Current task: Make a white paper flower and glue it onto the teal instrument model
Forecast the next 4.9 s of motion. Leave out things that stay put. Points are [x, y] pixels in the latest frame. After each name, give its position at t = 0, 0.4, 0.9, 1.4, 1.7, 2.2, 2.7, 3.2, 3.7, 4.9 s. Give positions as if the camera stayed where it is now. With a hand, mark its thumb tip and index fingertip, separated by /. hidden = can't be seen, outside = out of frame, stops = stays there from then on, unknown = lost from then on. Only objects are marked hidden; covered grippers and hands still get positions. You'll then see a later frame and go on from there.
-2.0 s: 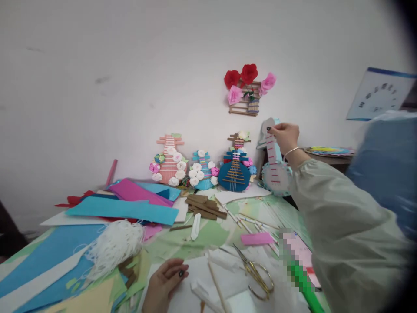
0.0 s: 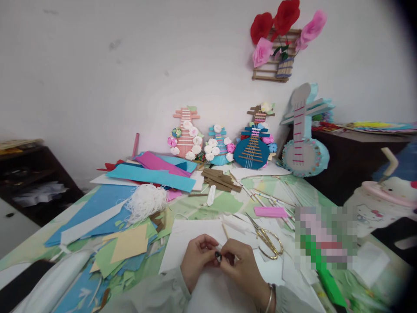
folded white paper strip: hidden [219, 247] [222, 250] [223, 251] [223, 251] [216, 244] [215, 241] [215, 236] [224, 242] [219, 246]
thin wooden stick: [225, 232] [225, 232] [225, 232] [231, 252] [261, 231] hidden hidden hidden hidden hidden
left hand: [223, 252]/[217, 247] [208, 233]/[208, 232] [198, 230]/[199, 228] [213, 247]/[220, 233] [211, 245]/[215, 240] [201, 235]/[205, 235] [212, 251]/[214, 255] [180, 225]/[185, 224] [211, 241]/[216, 233] [208, 249]/[211, 233]
right hand: [224, 258]/[222, 262] [237, 257]/[240, 262] [259, 217]/[261, 216] [239, 257]/[238, 262] [266, 226]/[265, 227] [240, 237]/[236, 236] [225, 247]/[224, 248] [228, 242]/[228, 244] [243, 233]/[240, 232] [244, 247]/[243, 246]

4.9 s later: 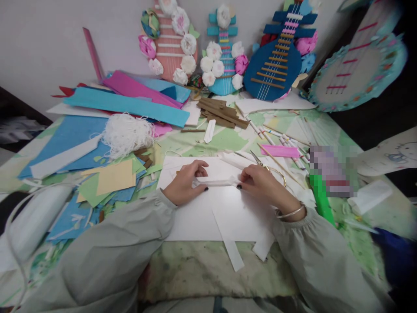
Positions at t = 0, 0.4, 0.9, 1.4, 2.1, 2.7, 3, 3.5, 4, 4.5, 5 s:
folded white paper strip: [217, 182] [216, 183] [219, 176] [208, 184] [219, 176] [219, 176] [220, 175] [218, 174] [216, 174] [218, 177] [219, 179]
left hand: [204, 185]/[208, 170] [206, 185]/[207, 178] [211, 183]/[210, 172] [217, 188]/[217, 178] [206, 177]/[210, 171] [215, 182]/[214, 170] [212, 178]/[212, 168] [209, 178]/[211, 172] [212, 180]/[207, 160] [210, 176]/[209, 174] [213, 177]/[214, 173]
right hand: [244, 183]/[243, 182] [242, 185]/[243, 184] [246, 171]/[245, 163] [222, 185]/[214, 185] [229, 183]/[228, 161] [231, 180]/[225, 169] [231, 182]/[225, 173] [227, 181]/[228, 177] [228, 178]/[228, 174] [230, 180]/[229, 176] [229, 179]/[227, 172]

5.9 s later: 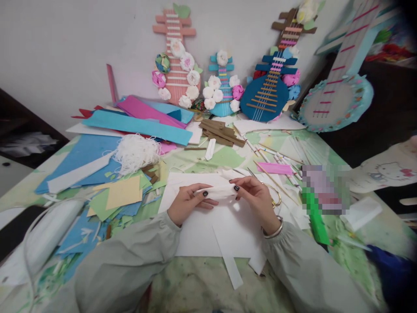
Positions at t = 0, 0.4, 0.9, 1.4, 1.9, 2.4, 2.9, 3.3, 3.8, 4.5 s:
folded white paper strip: [220, 191] [220, 191] [219, 199] [218, 195] [219, 191] [219, 198] [214, 202] [214, 203] [213, 206] [212, 210]
left hand: [211, 192]/[212, 188] [211, 194]/[214, 190] [212, 197]/[215, 193] [207, 195]/[209, 195] [210, 192]/[211, 188] [212, 197]/[213, 191] [217, 200]/[218, 199] [216, 200]/[215, 198] [217, 201]/[218, 199] [216, 201]/[218, 203]
right hand: [237, 187]/[237, 187] [237, 186]/[238, 184] [229, 196]/[226, 195] [234, 200]/[227, 197] [230, 195]/[228, 187] [231, 194]/[227, 189] [225, 197]/[229, 186] [226, 196]/[228, 194] [223, 198]/[226, 199] [221, 199]/[227, 201]

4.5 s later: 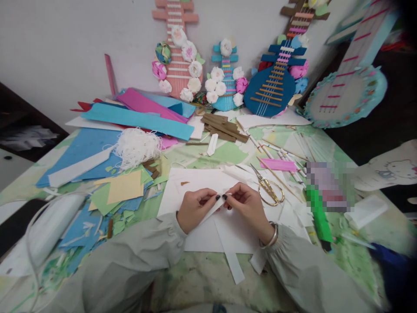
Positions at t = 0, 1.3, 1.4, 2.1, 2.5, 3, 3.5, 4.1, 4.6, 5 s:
folded white paper strip: [214, 206] [222, 191] [222, 191] [221, 189] [219, 187] [217, 186] [216, 190] [198, 199] [198, 201] [198, 210]
left hand: [219, 197]/[220, 199] [213, 191]/[212, 188] [212, 192]/[212, 188] [207, 190]/[211, 194] [210, 186]/[208, 181] [207, 185]/[206, 180] [210, 186]/[210, 183] [206, 182]/[206, 202] [197, 176]/[193, 188] [201, 179]/[197, 190]
right hand: [224, 195]/[230, 197] [236, 189]/[233, 187] [238, 189]/[233, 186] [242, 193]/[237, 195] [234, 190]/[241, 197] [231, 191]/[230, 187] [224, 195]/[223, 197] [205, 208]/[207, 217] [251, 178]/[250, 177] [244, 181]/[242, 177]

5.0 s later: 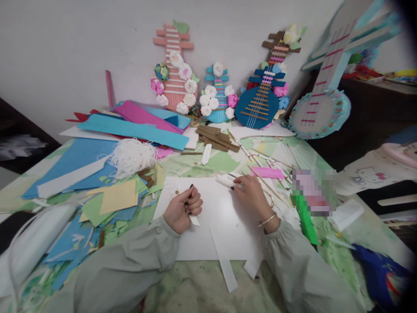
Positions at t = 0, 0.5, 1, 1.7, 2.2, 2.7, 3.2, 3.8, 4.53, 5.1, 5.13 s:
folded white paper strip: [192, 217] [192, 215] [190, 212] [188, 209] [187, 209] [188, 209] [189, 208] [193, 210] [193, 211] stops
folded white paper strip: [225, 182] [212, 197] [212, 195] [205, 191] [208, 194] [204, 200] [197, 194] [207, 202] [210, 204] stops
gold-handled scissors: [257, 192] [257, 192] [255, 192] [247, 191] [223, 212] stops
left hand: [195, 186]/[191, 198] [208, 195]/[201, 199] [207, 195]/[197, 199] [198, 192]/[191, 193] [203, 192]/[197, 192] [205, 192]/[200, 195] [205, 194]/[206, 194] [209, 200]/[212, 198] [213, 202]/[215, 198] [213, 200]/[213, 203] [212, 198]/[212, 204]
right hand: [236, 188]/[234, 184] [218, 199]/[221, 201] [258, 189]/[258, 187] [250, 201]/[251, 201] [238, 186]/[236, 185] [234, 182]/[232, 183] [208, 201]/[205, 202] [211, 199]/[213, 195] [211, 196]/[216, 198] stops

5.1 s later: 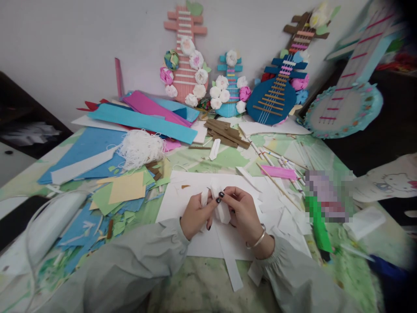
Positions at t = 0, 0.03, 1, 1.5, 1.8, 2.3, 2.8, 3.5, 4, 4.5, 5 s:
folded white paper strip: [204, 210] [204, 210] [203, 206] [205, 206] [199, 200] [191, 192] [190, 192] [190, 192] [195, 195] stops
folded white paper strip: [221, 204] [221, 205] [220, 205] [227, 195] [226, 191] [226, 187] [227, 191] [227, 191] [225, 195] stops
left hand: [223, 198]/[222, 201] [222, 197]/[220, 202] [224, 203]/[224, 204] [228, 211]/[228, 204] [221, 199]/[218, 191] [213, 190]/[205, 183] [212, 189]/[205, 189] [213, 189]/[205, 192] [218, 198]/[214, 189] [217, 195]/[217, 194] [216, 195]/[214, 192]
right hand: [220, 194]/[225, 196] [220, 194]/[225, 196] [223, 194]/[222, 192] [235, 189]/[236, 188] [237, 195]/[236, 181] [240, 196]/[235, 184] [239, 201]/[231, 185] [236, 198]/[231, 186] [233, 196]/[231, 193] [229, 202]/[227, 194] [231, 197]/[229, 194]

